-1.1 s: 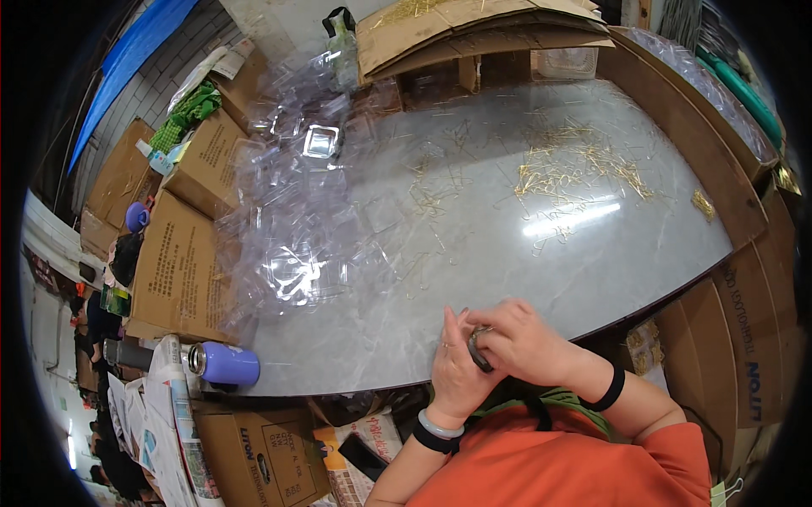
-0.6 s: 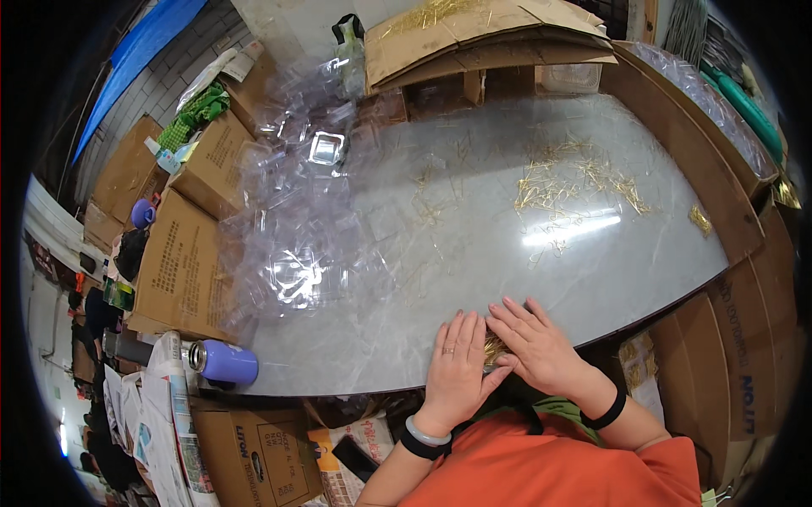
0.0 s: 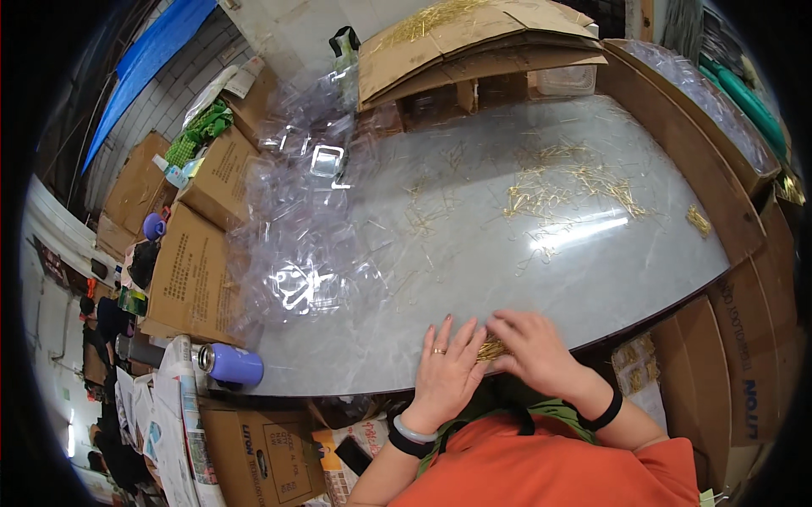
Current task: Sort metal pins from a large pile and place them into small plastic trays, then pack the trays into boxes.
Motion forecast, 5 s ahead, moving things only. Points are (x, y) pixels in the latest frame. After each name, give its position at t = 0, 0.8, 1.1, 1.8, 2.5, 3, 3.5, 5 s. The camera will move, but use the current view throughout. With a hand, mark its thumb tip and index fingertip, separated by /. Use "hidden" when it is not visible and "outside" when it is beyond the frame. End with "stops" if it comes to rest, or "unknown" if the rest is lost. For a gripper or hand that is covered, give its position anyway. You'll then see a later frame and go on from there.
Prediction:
clear plastic tray of gold pins: (488, 347) (476, 341) (492, 337) (420, 331) (417, 322) stops
small bunch of loose gold pins: (543, 253) (543, 253) (543, 253) (535, 305) (519, 317) (516, 321) (510, 337) (503, 352)
left hand: (484, 364)/(481, 326) (473, 365)/(467, 331) (480, 365)/(477, 334) (409, 355)/(395, 325) (511, 342)/(502, 304) (504, 344)/(510, 311) (492, 349)/(497, 304) (484, 366)/(492, 344)
right hand: (494, 366)/(491, 320) (490, 360)/(485, 325) (541, 288)/(534, 252) (521, 333)/(526, 291) (541, 340)/(535, 307) (523, 336)/(516, 324) (514, 351)/(502, 304) (501, 376)/(501, 334)

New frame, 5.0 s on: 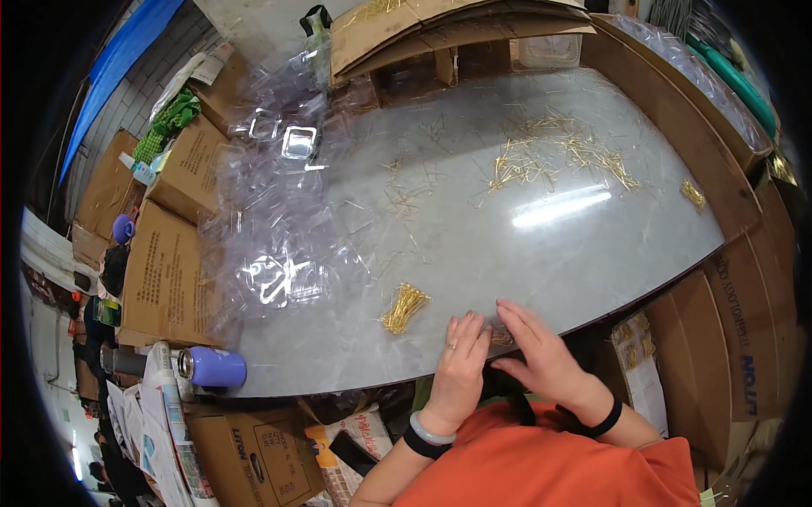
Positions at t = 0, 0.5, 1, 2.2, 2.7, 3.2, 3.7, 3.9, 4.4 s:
clear plastic tray of gold pins: (403, 308) (403, 308) (403, 308) (469, 344) (465, 344) (467, 344) (475, 341) (475, 336) (475, 328)
small bunch of loose gold pins: (499, 336) (491, 348) (492, 351) (505, 319) (466, 330) hidden hidden hidden hidden
left hand: (480, 352)/(487, 328) (475, 355)/(486, 340) (475, 356)/(488, 345) (465, 366)/(469, 330) (468, 366)/(471, 335) (469, 369)/(470, 336) (472, 366)/(465, 327) (473, 364)/(466, 325) (472, 356)/(462, 315)
right hand: (498, 361)/(497, 317) (505, 358)/(496, 341) (502, 362)/(496, 354) (523, 326)/(529, 323) (481, 328)/(483, 323) (488, 339)/(486, 320) (491, 331)/(487, 317) (483, 348)/(481, 315) (491, 336)/(489, 302)

